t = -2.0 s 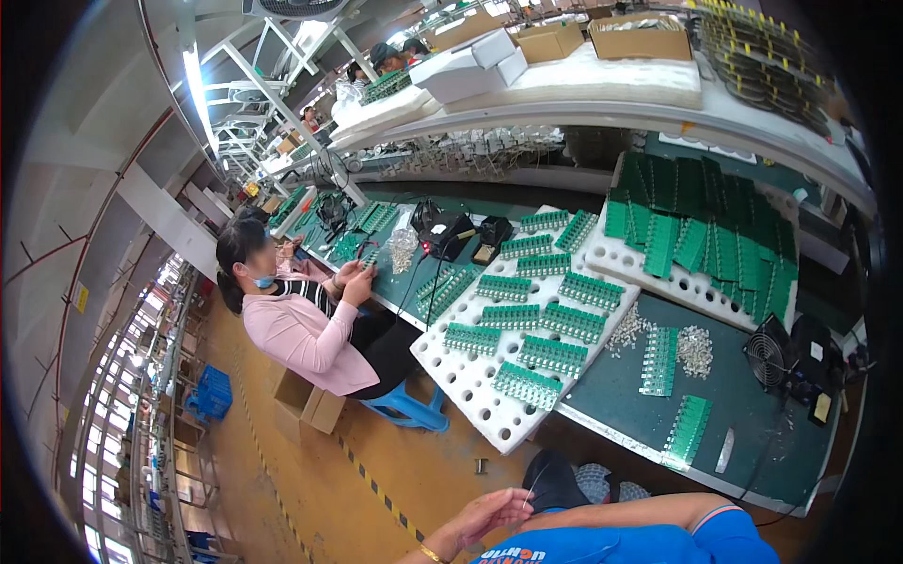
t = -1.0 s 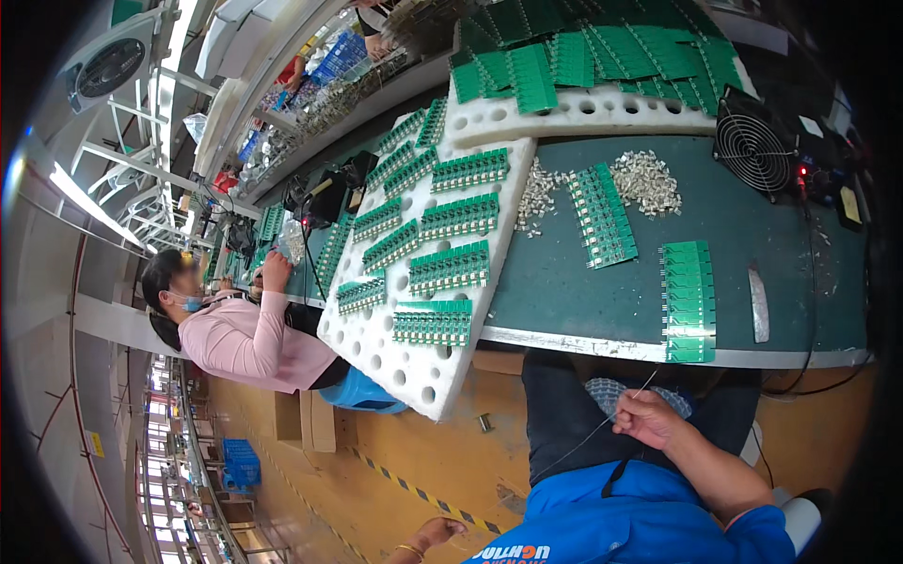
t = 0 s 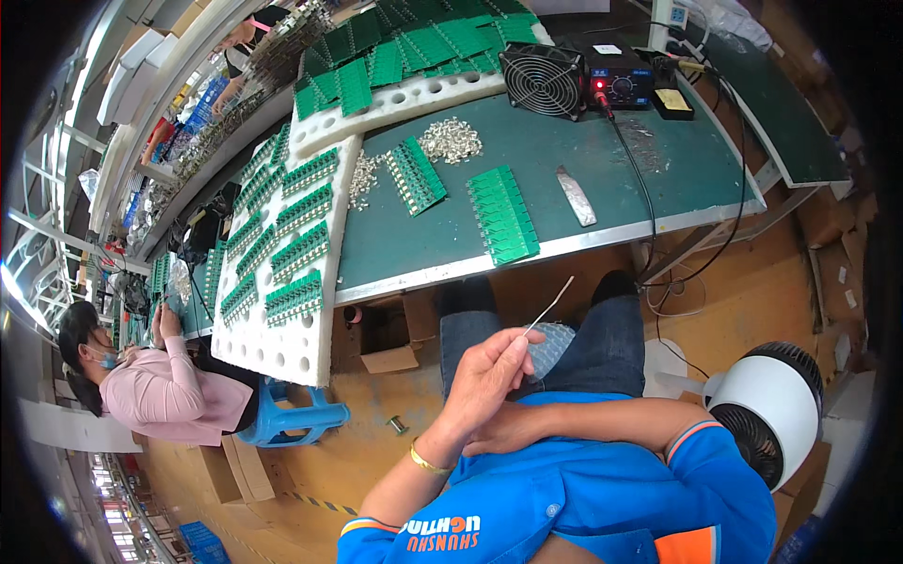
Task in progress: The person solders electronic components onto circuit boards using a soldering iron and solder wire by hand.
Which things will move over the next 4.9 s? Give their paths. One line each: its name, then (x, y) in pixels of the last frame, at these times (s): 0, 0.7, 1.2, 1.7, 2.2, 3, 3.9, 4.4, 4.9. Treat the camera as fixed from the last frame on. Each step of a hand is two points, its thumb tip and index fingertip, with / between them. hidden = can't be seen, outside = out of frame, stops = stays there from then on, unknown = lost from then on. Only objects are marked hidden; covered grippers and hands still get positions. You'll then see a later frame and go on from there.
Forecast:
soldering iron with gold handle: (687, 65) (687, 65) (687, 65) (687, 65) (689, 69) (583, 177) (556, 195) (559, 209) (549, 236)
thin silver solder wire: (536, 321) (485, 294) (450, 254) (457, 240) (458, 251) (461, 255) (470, 251) (471, 259) (470, 260)
left hand: (522, 338)/(542, 338) (479, 308)/(487, 305) (439, 267)/(442, 262) (447, 251)/(445, 253) (451, 259)/(448, 249) (457, 262)/(454, 254) (465, 259)/(463, 249) (469, 265)/(463, 259) (468, 265)/(463, 262)
right hand: (464, 449)/(469, 446) (497, 418)/(491, 403) (661, 147)/(647, 140) (695, 70)/(696, 72) (700, 67)/(697, 70) (618, 198)/(619, 197) (548, 217)/(546, 211) (553, 225)/(554, 223) (541, 256)/(545, 247)

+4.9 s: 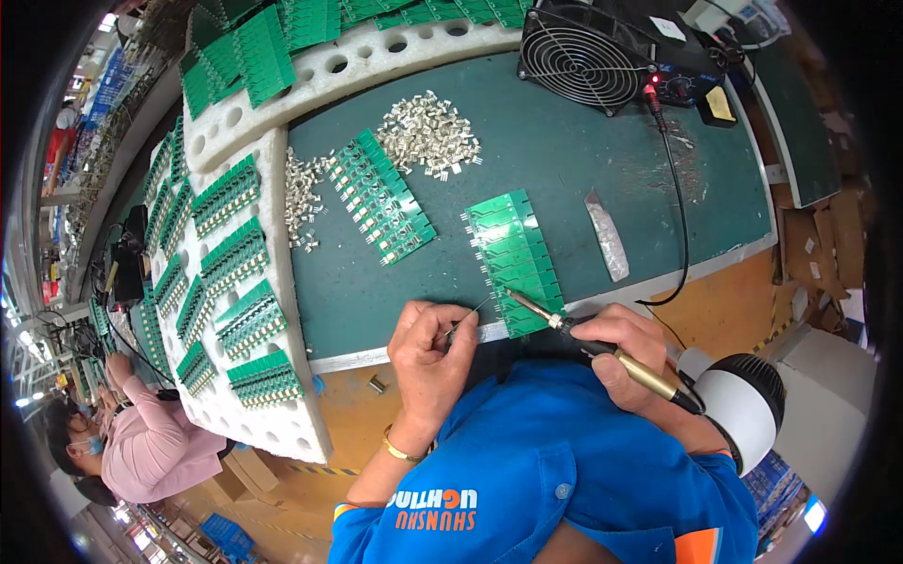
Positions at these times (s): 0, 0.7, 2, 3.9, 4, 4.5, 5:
soldering iron with gold handle: (600, 348) (601, 346) (595, 343) (582, 369) stops
right hand: (585, 365)/(580, 330) (580, 339)/(575, 327) (581, 337)/(572, 327) (558, 373)/(562, 350) (557, 374)/(561, 351) (557, 376)/(559, 352) (567, 370)/(565, 349)

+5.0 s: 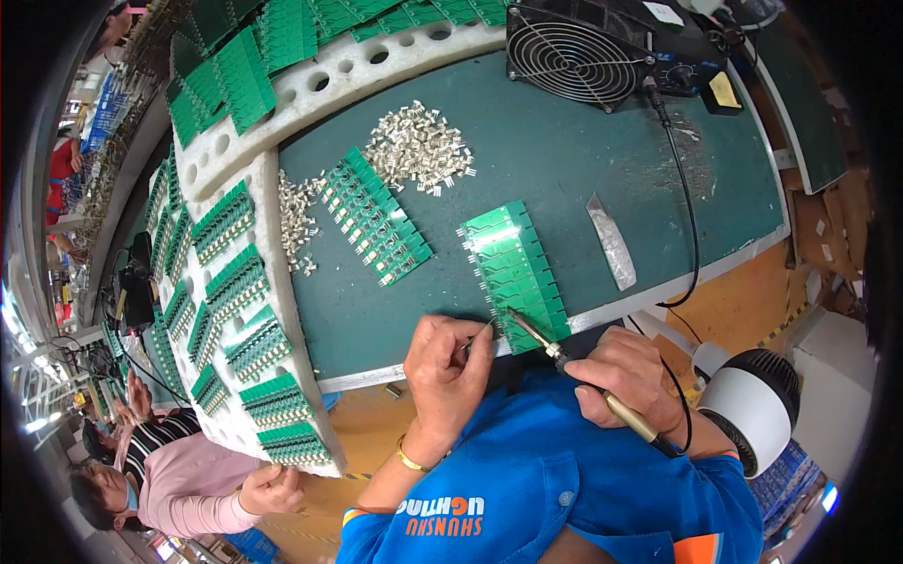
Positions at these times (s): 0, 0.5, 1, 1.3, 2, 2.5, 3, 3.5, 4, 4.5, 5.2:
thin silver solder wire: (488, 324) (469, 329) (488, 335) (489, 330) (490, 331) (494, 329) (495, 329) (496, 331) (497, 332) (493, 332) (485, 329)
left hand: (485, 328)/(480, 333) (467, 334)/(456, 340) (484, 338)/(475, 345) (485, 333)/(475, 341) (488, 334)/(479, 341) (489, 332)/(483, 339) (490, 332)/(484, 339) (492, 334)/(486, 338) (494, 335)/(488, 338) (492, 336)/(483, 340) (484, 333)/(475, 339)

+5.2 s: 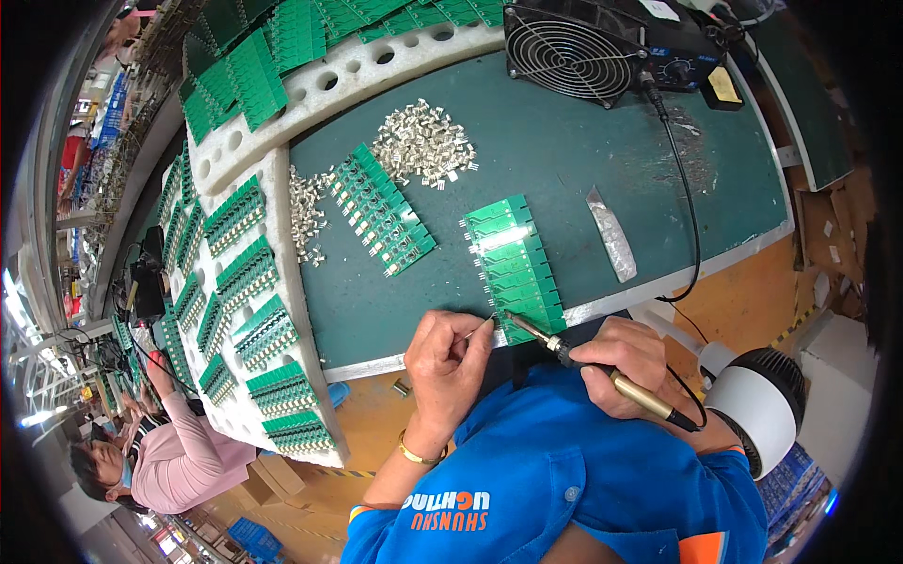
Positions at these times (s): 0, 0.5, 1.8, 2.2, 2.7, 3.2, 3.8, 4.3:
soldering iron with gold handle: (600, 368) (603, 362) (604, 380) (601, 377) (599, 378) (602, 378) (600, 384) (593, 390)
right hand: (582, 365)/(579, 352) (587, 360)/(583, 348) (584, 375)/(582, 367) (585, 372)/(579, 365) (585, 369)/(577, 365) (584, 371)/(580, 364) (579, 379)/(578, 368) (573, 388)/(574, 373)

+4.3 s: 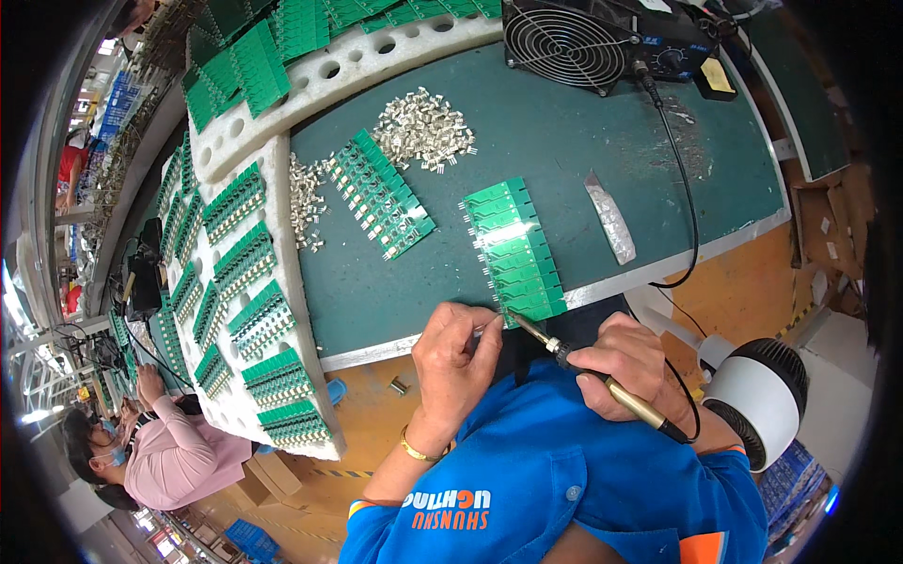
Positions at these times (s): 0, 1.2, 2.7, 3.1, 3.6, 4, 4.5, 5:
soldering iron with gold handle: (595, 372) (604, 374) (605, 374) (712, 277) (741, 80) (782, 170) (606, 368) (590, 377)
thin silver solder wire: (499, 316) (492, 317) (483, 314) (475, 318) (470, 317) (485, 301) (480, 319) (489, 311)
left hand: (495, 319)/(492, 320) (491, 319)/(483, 321) (481, 317)/(478, 319) (476, 321)/(466, 324) (507, 340)/(474, 307) (519, 323)/(484, 289) (481, 324)/(471, 325) (510, 332)/(489, 300)
right hand: (575, 371)/(575, 355) (586, 371)/(583, 356) (588, 365)/(585, 355) (709, 267)/(707, 253) (724, 56)/(726, 45) (778, 149)/(771, 125) (586, 373)/(588, 353) (569, 381)/(572, 359)

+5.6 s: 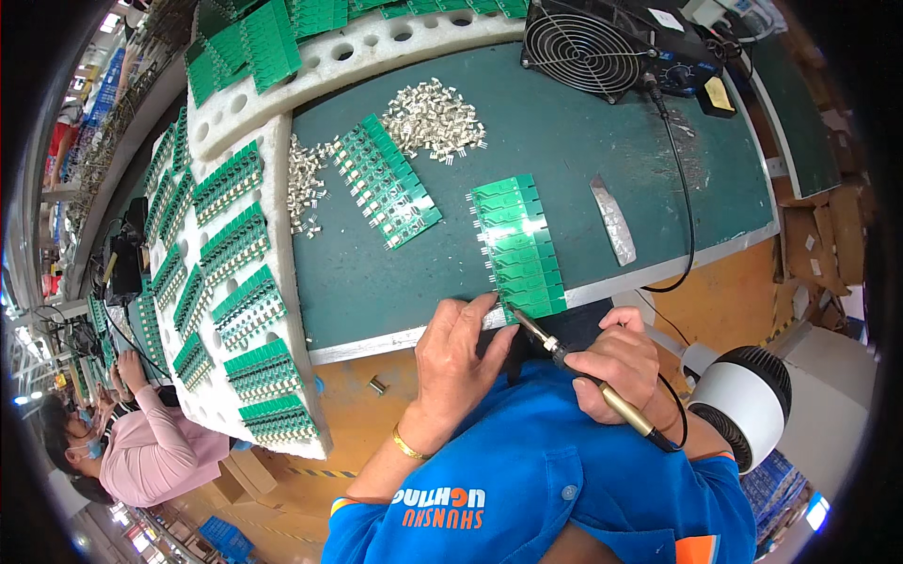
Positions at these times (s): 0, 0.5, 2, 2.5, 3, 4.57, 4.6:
soldering iron with gold handle: (591, 376) (604, 376) (616, 281) (599, 228) (617, 241) (608, 247) (609, 249)
thin silver solder wire: (491, 307) hidden (499, 303) (505, 299) (521, 306) (497, 301) (498, 301)
right hand: (569, 376)/(570, 358) (584, 374)/(585, 358) (611, 308)/(604, 273) (597, 251)/(593, 234) (607, 261)/(604, 237) (598, 274)/(597, 242) (597, 273)/(597, 241)

